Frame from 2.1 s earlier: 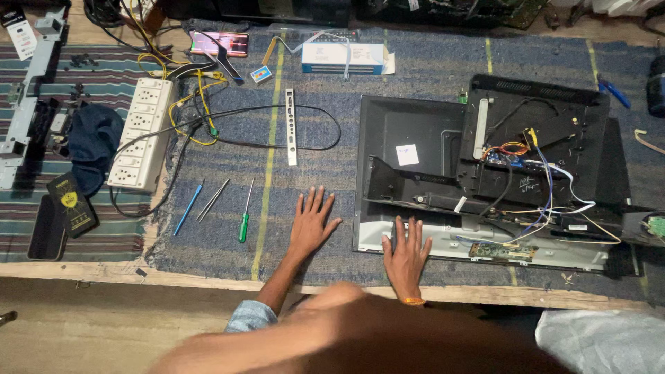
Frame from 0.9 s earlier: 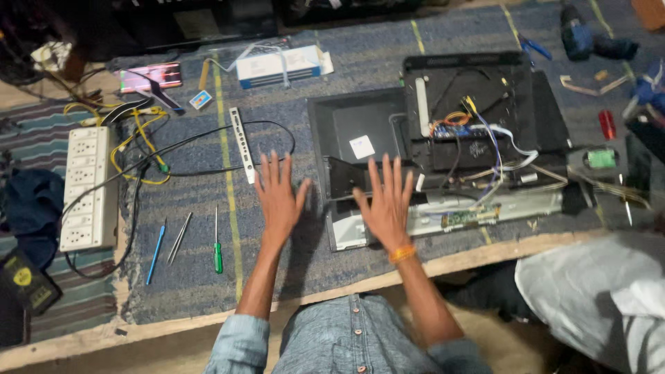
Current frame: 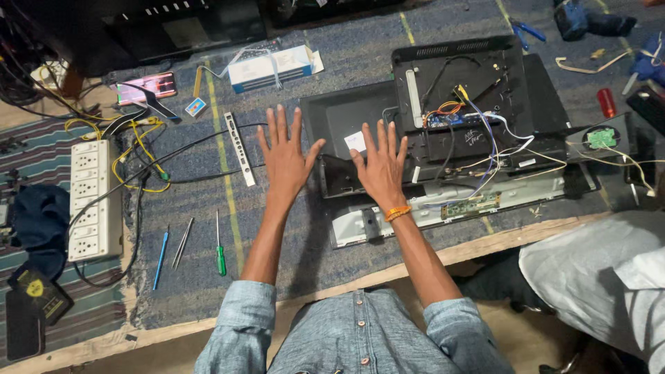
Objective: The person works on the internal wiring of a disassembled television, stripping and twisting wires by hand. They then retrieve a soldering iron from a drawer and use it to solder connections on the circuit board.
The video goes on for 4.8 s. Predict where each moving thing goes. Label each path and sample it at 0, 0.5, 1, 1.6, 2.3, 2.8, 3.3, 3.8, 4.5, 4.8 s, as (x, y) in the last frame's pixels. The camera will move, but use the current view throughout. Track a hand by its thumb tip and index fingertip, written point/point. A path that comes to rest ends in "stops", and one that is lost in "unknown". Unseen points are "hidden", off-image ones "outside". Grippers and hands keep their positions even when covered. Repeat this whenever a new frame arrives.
left hand: (322, 141)/(295, 109) (346, 165)/(323, 134) (328, 168)/(303, 142) (333, 168)/(307, 141) (316, 209)/(308, 199) (336, 263)/(335, 262) (353, 274)/(353, 270) (372, 247)/(371, 242) (445, 239)/(443, 234) (421, 252)/(420, 249)
right hand: (352, 151)/(366, 124) (354, 159)/(369, 133) (361, 167)/(377, 141) (357, 168)/(372, 142) (373, 222)/(372, 215) (393, 271)/(394, 263) (406, 251)/(405, 243) (550, 190)/(553, 189) (542, 182)/(549, 174) (526, 214)/(524, 209)

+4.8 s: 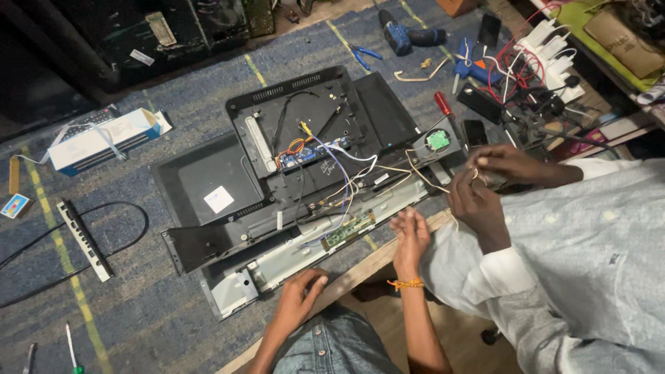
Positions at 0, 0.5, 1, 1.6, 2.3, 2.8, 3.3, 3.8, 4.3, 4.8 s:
cream speaker wires: (426, 180) (426, 180) (438, 201) (368, 219) (351, 208) (354, 221) (371, 214) (402, 181) (415, 170) (433, 170)
left hand: (324, 281)/(326, 277) (322, 281)/(322, 276) (322, 282)/(322, 277) (339, 227)/(342, 225) (331, 207)/(335, 208) (348, 241)/(346, 230) (365, 242)/(361, 238) (376, 186)/(376, 193) (370, 164)/(369, 166) (368, 201)/(361, 197)
right hand: (411, 212)/(409, 207) (471, 216)/(465, 202) (472, 215)/(469, 194) (389, 215)/(385, 211) (379, 210)/(380, 209) (361, 237)/(357, 229) (374, 240)/(374, 232) (405, 177)/(402, 181) (433, 167)/(432, 164) (478, 158)/(477, 155)

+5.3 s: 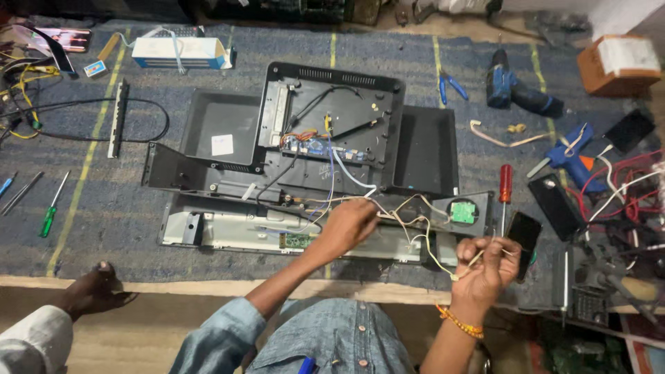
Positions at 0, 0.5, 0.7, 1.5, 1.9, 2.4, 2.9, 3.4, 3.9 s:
cream speaker wires: (418, 229) (471, 244) (474, 246) (406, 203) (394, 193) (402, 190) (427, 200) (431, 201) (373, 194)
left hand: (377, 218)/(371, 214) (328, 115)/(326, 124) (342, 94)/(339, 103) (402, 190)/(399, 183) (331, 139)/(326, 148) (320, 181)/(317, 180) (196, 245)/(201, 153) (199, 144)/(208, 140) (251, 135)/(277, 148)
right hand: (499, 247)/(498, 245) (572, 274)/(565, 274) (571, 271)/(563, 270) (429, 190)/(431, 177) (428, 179)/(427, 172) (458, 175)/(456, 168) (515, 187)/(515, 184) (512, 185)/(511, 181) (368, 194)/(372, 182)

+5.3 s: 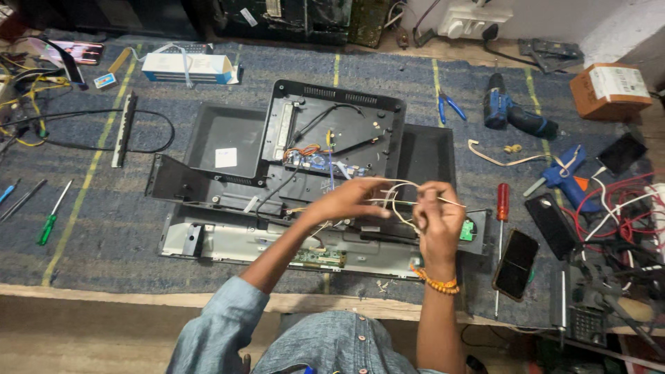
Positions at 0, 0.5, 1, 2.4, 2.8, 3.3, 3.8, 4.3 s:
cream speaker wires: (400, 199) (402, 206) (405, 229) (411, 229) (408, 232) (380, 226) (383, 228) (400, 230)
left hand: (389, 216)/(393, 184) (378, 192)/(379, 182) (397, 226)/(396, 221) (392, 241)/(402, 223) (388, 241)/(386, 228) (346, 166)/(344, 162) (358, 296)/(360, 293) (382, 238)/(393, 216)
right hand: (429, 191)/(421, 192) (447, 206)/(438, 205) (420, 229)/(417, 222) (407, 234)/(405, 232) (396, 239)/(395, 238) (407, 249)/(404, 248) (405, 229)/(406, 222) (396, 233)/(399, 226)

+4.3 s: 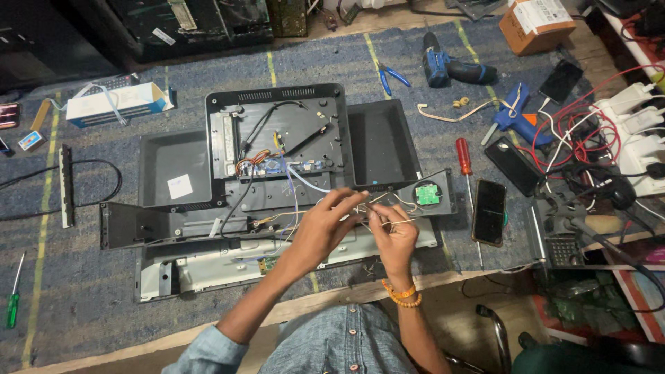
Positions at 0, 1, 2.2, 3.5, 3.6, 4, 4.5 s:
cream speaker wires: (372, 208) (370, 211) (374, 213) (363, 214) (362, 216) (366, 216) (361, 217)
left hand: (356, 221)/(360, 197) (345, 196)/(348, 203) (368, 211)/(368, 212) (348, 234)/(352, 222) (351, 239)/(350, 230) (342, 236)/(355, 220) (344, 211)/(349, 236)
right hand: (371, 212)/(372, 204) (397, 213)/(391, 208) (375, 220)/(382, 205) (369, 227)/(369, 218) stops

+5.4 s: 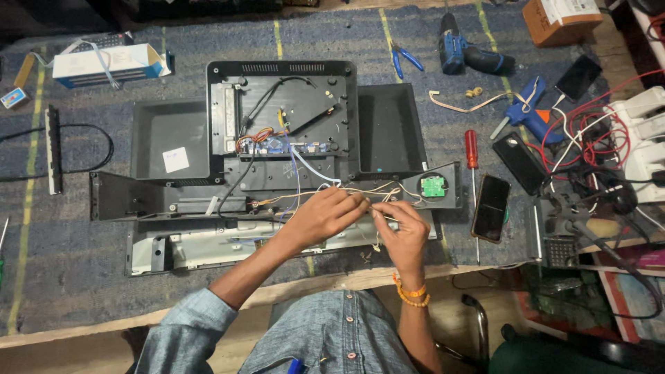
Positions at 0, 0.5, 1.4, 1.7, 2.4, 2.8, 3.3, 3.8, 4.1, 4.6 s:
left hand: (348, 218)/(364, 201) (363, 199)/(361, 210) (369, 212)/(365, 208) (364, 203)/(362, 210) (379, 221)/(375, 215) (356, 201)/(352, 207) (362, 205)/(367, 208) (363, 209)/(366, 210) (359, 216)/(358, 211) (339, 221)/(360, 205)
right hand: (377, 212)/(378, 203) (381, 211)/(383, 204) (374, 214)/(380, 198) (384, 214)/(384, 204) (416, 202)/(413, 201) (431, 224)/(427, 224) (377, 213)/(379, 207) (371, 217)/(371, 208) stops

